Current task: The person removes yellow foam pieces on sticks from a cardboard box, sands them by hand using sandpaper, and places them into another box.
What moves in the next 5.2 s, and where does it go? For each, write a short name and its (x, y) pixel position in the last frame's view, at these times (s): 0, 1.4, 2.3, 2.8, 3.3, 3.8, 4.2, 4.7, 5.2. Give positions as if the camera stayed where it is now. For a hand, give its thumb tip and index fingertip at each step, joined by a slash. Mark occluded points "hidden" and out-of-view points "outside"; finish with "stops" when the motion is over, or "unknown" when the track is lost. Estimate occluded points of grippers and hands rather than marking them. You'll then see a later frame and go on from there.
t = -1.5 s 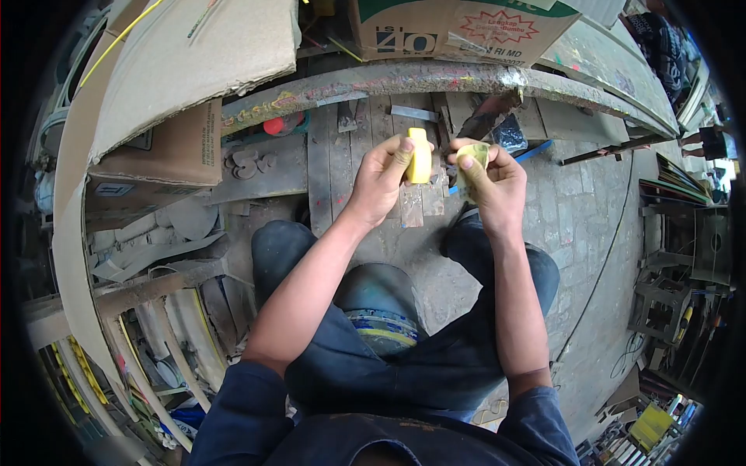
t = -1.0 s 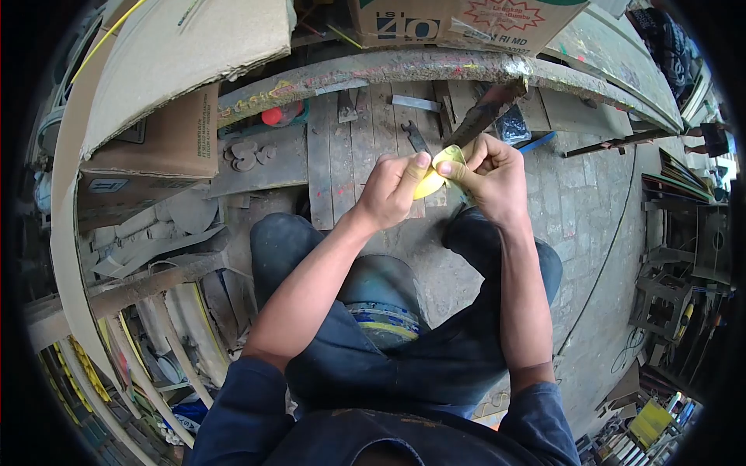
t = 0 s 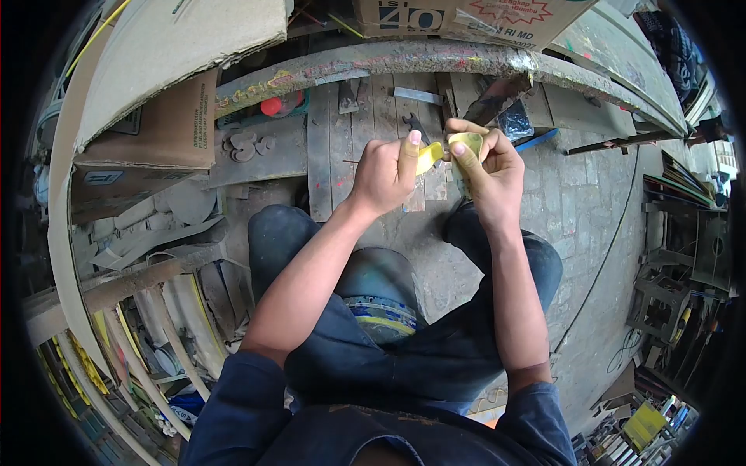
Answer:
yellow foam piece on a stick: (428, 157) (434, 150) (444, 169) (429, 163) (424, 154) (424, 157) (423, 156) (426, 151) (432, 153)
folded piece of sandpaper: (465, 153) (475, 153) (470, 152) (457, 152) (484, 156) (459, 151) (460, 152) (463, 157) (473, 143)
left hand: (418, 134)/(416, 160) (433, 162)/(441, 169) (447, 186)/(455, 168) (439, 171)/(443, 150) (444, 164)/(443, 145) (446, 170)/(445, 150) (446, 168)/(445, 153) (449, 157)/(450, 144) (444, 158)/(452, 148)
right hand: (456, 142)/(481, 158) (476, 142)/(491, 151) (465, 156)/(489, 169) (450, 159)/(476, 168) (482, 133)/(477, 138) (449, 147)/(466, 153) (448, 150)/(469, 154) (447, 155)/(467, 153) (461, 144)/(472, 144)

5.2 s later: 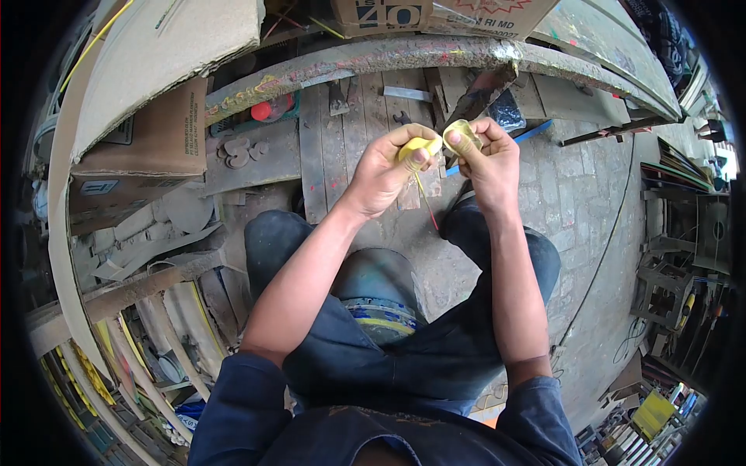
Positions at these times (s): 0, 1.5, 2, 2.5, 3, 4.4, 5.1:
yellow foam piece on a stick: (418, 148) (402, 186) (411, 193) (413, 182) (423, 192) (425, 167) (419, 159)
folded piece of sandpaper: (460, 136) (441, 177) (435, 181) (456, 176) (458, 184) (457, 173) (451, 166)
left hand: (431, 152)/(439, 142) (372, 146)/(405, 175) (406, 138)/(422, 186) (398, 128)/(421, 181) (418, 146)/(432, 166) (446, 178)/(446, 162) (440, 173)/(441, 156)
right hand: (448, 138)/(459, 137) (422, 182)/(440, 177) (428, 182)/(455, 184) (444, 164)/(452, 166) (447, 177)/(451, 176) (446, 166)/(462, 168) (439, 162)/(456, 164)

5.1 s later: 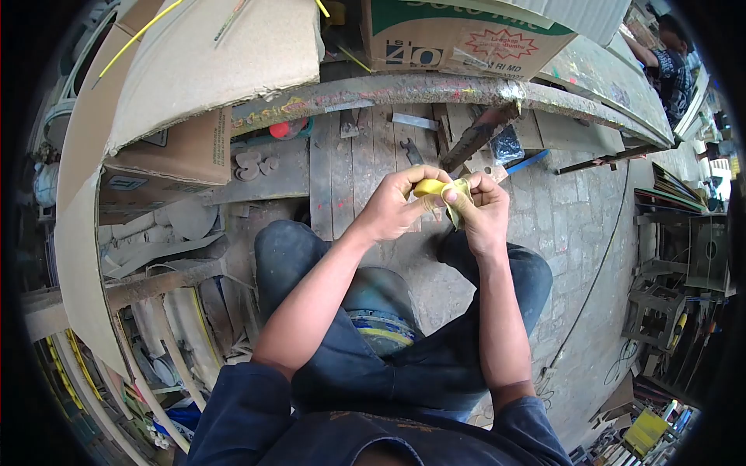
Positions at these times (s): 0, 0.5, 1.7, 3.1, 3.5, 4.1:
yellow foam piece on a stick: (429, 188) (433, 192) (435, 199) (412, 178) (422, 192) (420, 200)
folded piece of sandpaper: (457, 195) (472, 194) (476, 187) (423, 203) (434, 183) (434, 182)
left hand: (448, 201)/(449, 185) (448, 204)/(451, 188) (439, 181)/(446, 185) (404, 151)/(416, 163) (422, 163)/(431, 177) (425, 166)/(434, 179)
right hand: (447, 191)/(461, 193) (460, 186)/(474, 190) (472, 170)/(471, 175) (411, 205)/(421, 221) (432, 184)/(450, 182) (428, 186)/(450, 191)

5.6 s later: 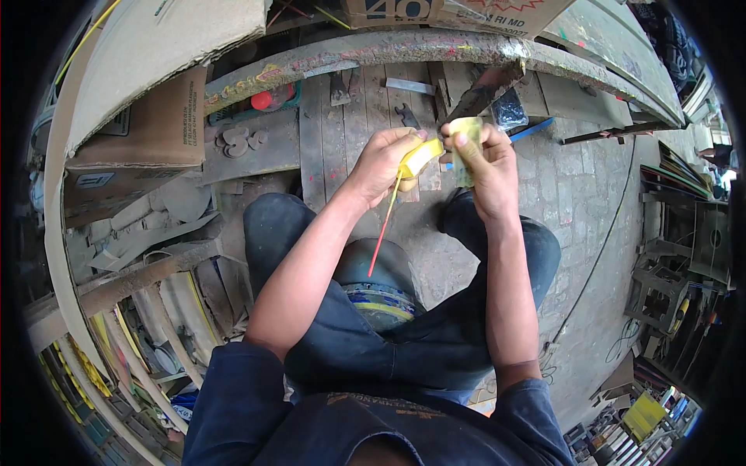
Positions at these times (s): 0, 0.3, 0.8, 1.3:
yellow foam piece on a stick: (420, 157) (423, 161) (425, 150) (417, 138)
folded piece of sandpaper: (465, 144) (464, 147) (478, 141) (447, 148)
left hand: (422, 131)/(429, 152) (427, 135)/(434, 155) (419, 115)/(438, 132) (410, 112)/(427, 127)
right hand: (454, 134)/(474, 149) (453, 133)/(475, 150) (471, 125)/(481, 142) (444, 145)/(451, 155)

